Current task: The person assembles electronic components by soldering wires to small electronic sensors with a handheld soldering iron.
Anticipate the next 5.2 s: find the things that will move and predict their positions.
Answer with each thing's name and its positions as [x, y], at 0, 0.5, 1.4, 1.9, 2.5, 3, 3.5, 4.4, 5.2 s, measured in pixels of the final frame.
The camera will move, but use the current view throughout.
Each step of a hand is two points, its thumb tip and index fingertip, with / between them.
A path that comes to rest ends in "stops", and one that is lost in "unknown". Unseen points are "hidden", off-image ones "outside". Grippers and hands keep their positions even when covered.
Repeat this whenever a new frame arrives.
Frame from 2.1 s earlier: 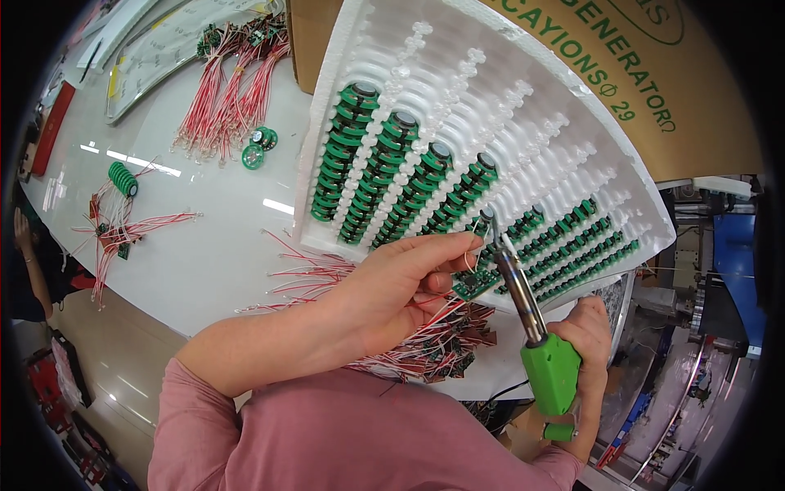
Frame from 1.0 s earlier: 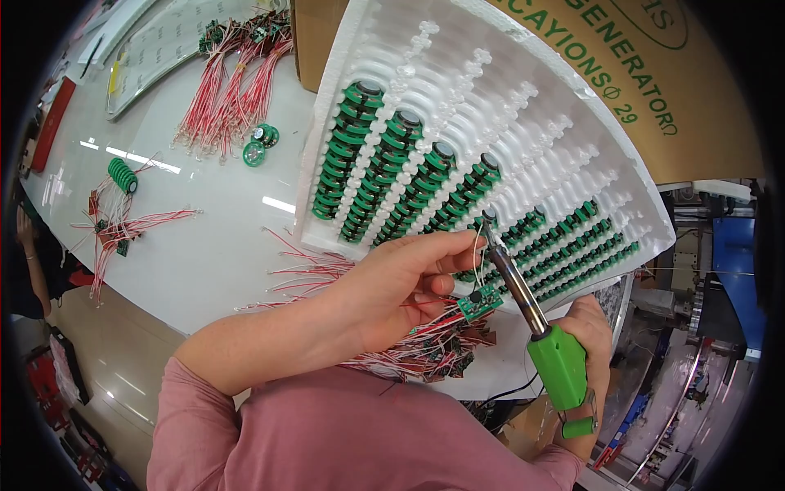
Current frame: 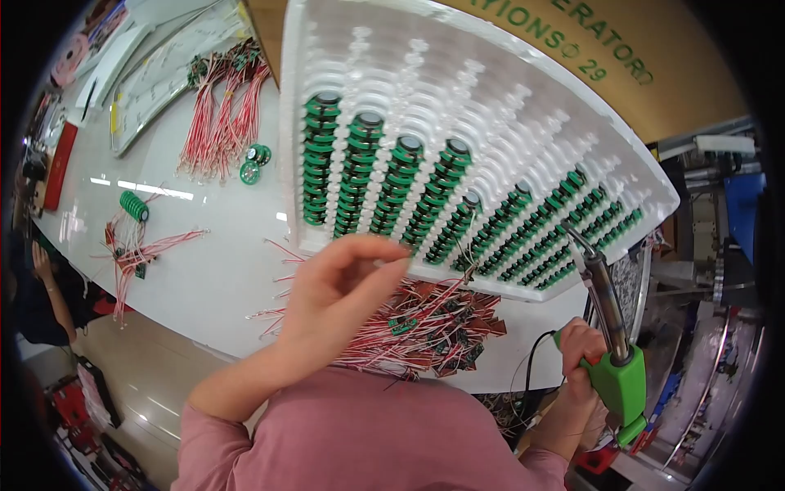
green soldering gun: [621, 366] [596, 390] [579, 368] [593, 366] [597, 348] [578, 368] [563, 334] [573, 334] [565, 323]
small green circuit board with red and white wires: [465, 261] [465, 261] [468, 270] [426, 270] [426, 254] [441, 281] [446, 297] [444, 284] [454, 285]
left hand: [402, 276]/[407, 251] [440, 322]/[446, 313] [484, 290]/[483, 276] [471, 265]/[464, 263] [454, 261]/[454, 248] [456, 240]/[466, 244] [449, 232]/[458, 244] [436, 231]/[445, 238] [437, 233]/[445, 243]
right hand: [569, 354]/[573, 363] [556, 399]/[554, 385] [566, 360]/[561, 344] [573, 367]/[572, 335] [552, 351]/[568, 318] [550, 359]/[564, 334] [545, 336]/[561, 312] [548, 341]/[566, 315] [542, 328]/[556, 311]

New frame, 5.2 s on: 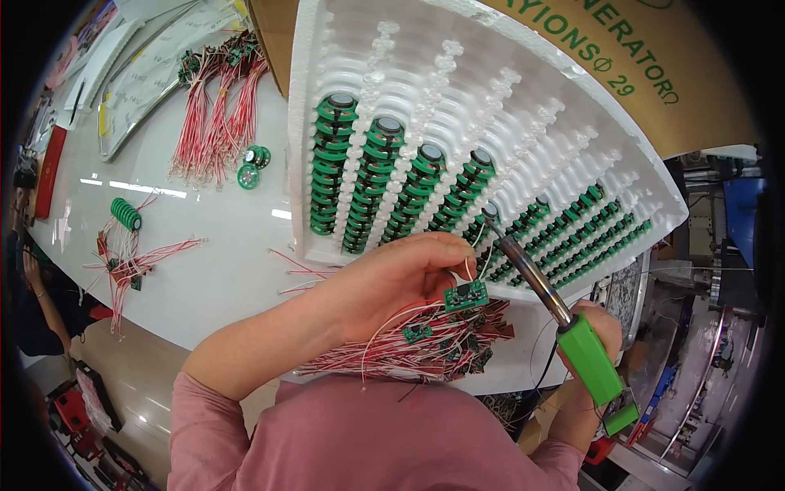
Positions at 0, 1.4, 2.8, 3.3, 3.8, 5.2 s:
green soldering gun: [577, 335] [567, 347] [576, 335] [586, 324] [589, 319] [595, 325]
right hand: [554, 340]/[568, 323] [550, 348]/[564, 323] [545, 324]/[559, 340] [548, 329]/[555, 327] [546, 326]/[551, 325] [550, 327]/[560, 331]

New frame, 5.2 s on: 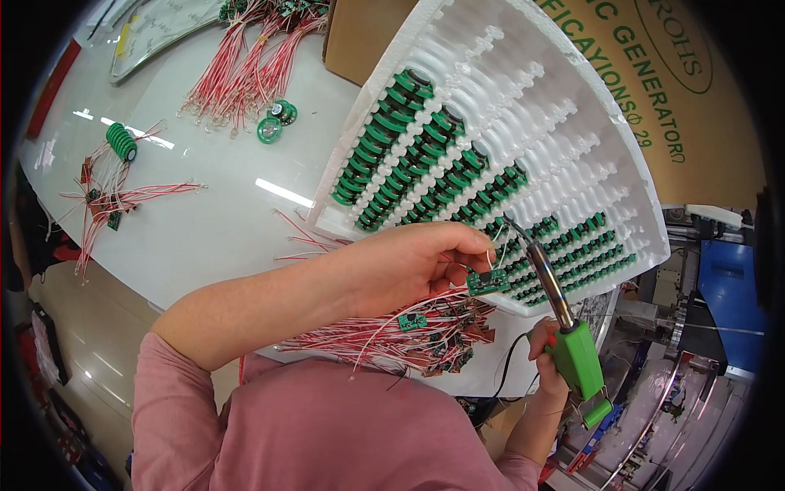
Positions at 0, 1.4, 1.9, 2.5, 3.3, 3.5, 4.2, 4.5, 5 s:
green soldering gun: [574, 339] [572, 339] [570, 337] [570, 338] [570, 338] [570, 338] [571, 337] [585, 335] [602, 317]

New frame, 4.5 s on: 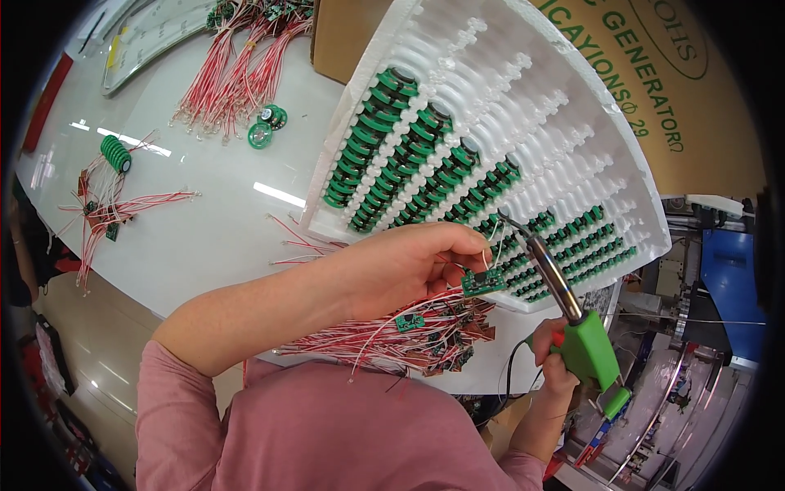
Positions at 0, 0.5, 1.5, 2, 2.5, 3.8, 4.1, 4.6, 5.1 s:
green soldering gun: [585, 330] [601, 312] [595, 312] [600, 329] [588, 337] [591, 330] [584, 323] stops
small green circuit board with red and white wires: [483, 281] [480, 281] [495, 297] [503, 300] [502, 294] [499, 293] stops
left hand: [477, 239]/[478, 255] [477, 241]/[480, 257] [492, 243]/[494, 255] [498, 234]/[501, 251] [495, 244]/[496, 247] [490, 242]/[495, 247] stops
right hand: [540, 340]/[546, 321] [582, 359]/[560, 316] [573, 358]/[555, 314] [575, 371]/[562, 322] [557, 376]/[553, 330] [563, 372]/[554, 324] [559, 368]/[550, 321] stops

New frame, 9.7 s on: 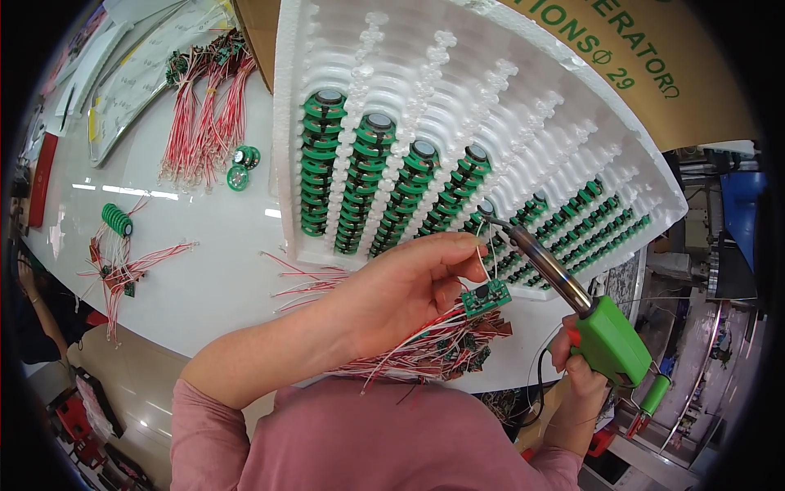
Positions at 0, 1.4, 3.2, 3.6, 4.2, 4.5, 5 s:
right hand: [569, 367]/[563, 320] [553, 359]/[560, 324] [572, 368]/[564, 344] [570, 369]/[563, 340] [567, 370]/[564, 323] stops

